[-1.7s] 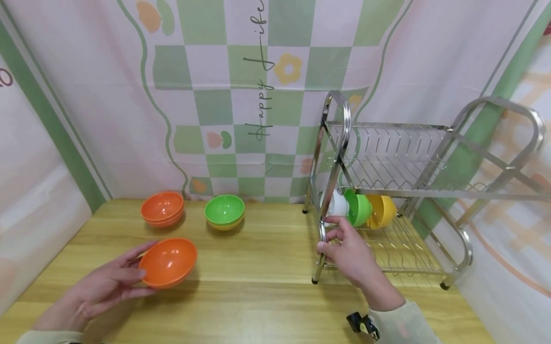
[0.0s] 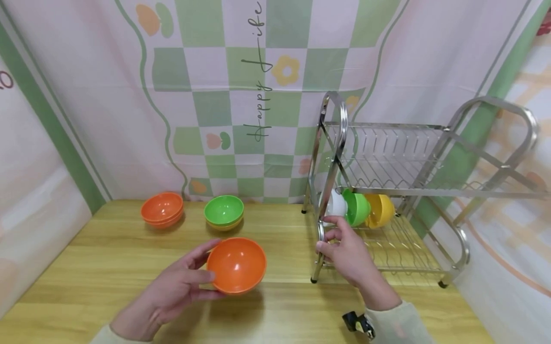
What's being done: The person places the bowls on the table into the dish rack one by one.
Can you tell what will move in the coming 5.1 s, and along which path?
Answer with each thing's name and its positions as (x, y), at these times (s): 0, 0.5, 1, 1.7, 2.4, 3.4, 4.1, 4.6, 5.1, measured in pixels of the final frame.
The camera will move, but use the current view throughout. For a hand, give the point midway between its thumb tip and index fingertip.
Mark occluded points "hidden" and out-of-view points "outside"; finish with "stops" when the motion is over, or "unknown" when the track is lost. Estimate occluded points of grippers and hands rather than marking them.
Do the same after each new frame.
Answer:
orange plastic bowl: (237, 266) (252, 262) (255, 263) (259, 257) (268, 259) (272, 258) (285, 261) (322, 262) (370, 236)
left hand: (231, 257) (246, 253) (249, 253) (252, 249) (259, 248) (266, 249) (276, 251) (300, 240) (325, 228)
right hand: (330, 231) (330, 230) (331, 230) (322, 235) (306, 232) (301, 240) (313, 243) (349, 239) (401, 223)

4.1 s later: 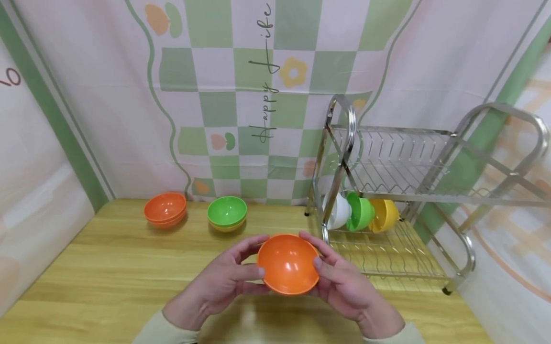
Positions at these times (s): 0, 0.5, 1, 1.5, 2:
orange plastic bowl: (289, 264) (326, 265) (376, 241) (413, 225) (416, 221)
left hand: (280, 253) (304, 243) (329, 231) (337, 230) (339, 230)
right hand: (317, 246) (354, 243) (407, 228) (440, 213) (439, 205)

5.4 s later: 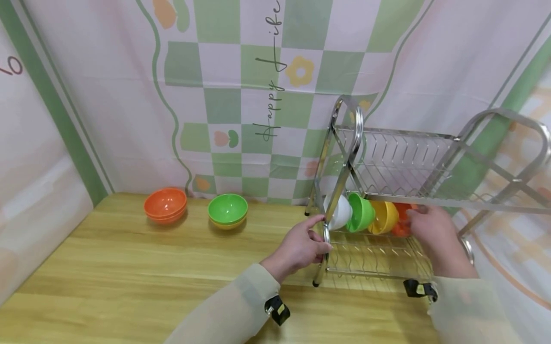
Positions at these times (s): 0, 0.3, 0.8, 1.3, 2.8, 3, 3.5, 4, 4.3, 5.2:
green plastic bowl: (227, 208) (227, 208) (227, 208) (227, 208) (229, 208) (228, 210) (224, 213) (224, 212) (222, 212) (220, 195)
left hand: (341, 231) (340, 231) (340, 231) (316, 227) (225, 206) (222, 207) (220, 206) (221, 205) (221, 201) (219, 190)
right hand: (419, 208) (392, 211) (346, 218) (336, 223) stops

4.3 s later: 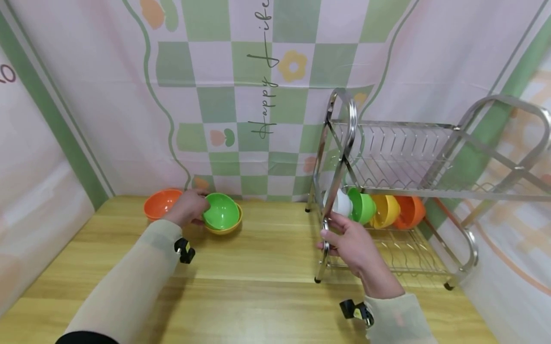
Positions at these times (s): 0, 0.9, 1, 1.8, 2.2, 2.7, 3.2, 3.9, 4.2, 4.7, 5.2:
green plastic bowl: (220, 211) (218, 195) (218, 194) (229, 201) (237, 213) (241, 227) (262, 245) (267, 249) (272, 250) (277, 253) (278, 254)
left hand: (219, 201) (216, 190) (217, 188) (226, 191) (231, 203) (234, 220) (256, 232) (259, 235) (263, 236) (268, 238) (270, 239)
right hand: (335, 220) (335, 220) (335, 220) (335, 220) (335, 220) (335, 220) (336, 220) (332, 246) (314, 234) (313, 230) (309, 238)

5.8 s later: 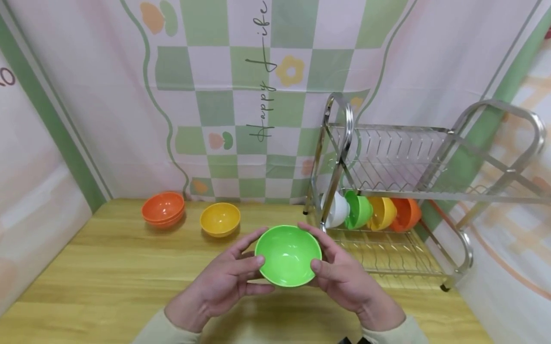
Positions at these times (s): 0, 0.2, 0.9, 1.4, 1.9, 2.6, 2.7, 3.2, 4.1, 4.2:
green plastic bowl: (288, 256) (296, 255) (362, 234) (352, 234) (348, 237) (339, 242) (339, 242) (340, 243) (340, 237) (340, 237)
left hand: (279, 243) (286, 241) (316, 227) (331, 227) (335, 227) stops
right hand: (316, 242) (323, 240) (386, 224) (366, 227) (357, 232) (348, 234) (347, 234) (348, 234) (358, 217) (352, 218)

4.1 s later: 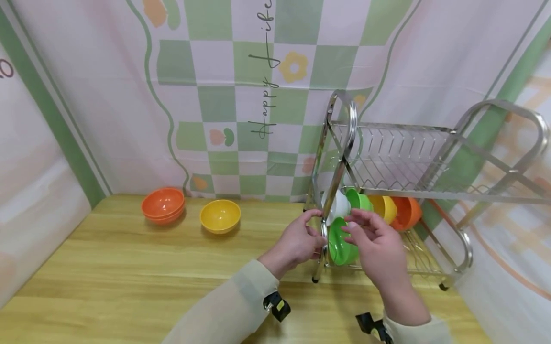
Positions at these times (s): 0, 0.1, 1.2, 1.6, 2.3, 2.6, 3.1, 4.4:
left hand: (338, 227) (338, 227) (230, 206) (214, 215) (218, 214) (216, 214) (217, 215) (226, 214)
right hand: (359, 216) (353, 216) (335, 221) stops

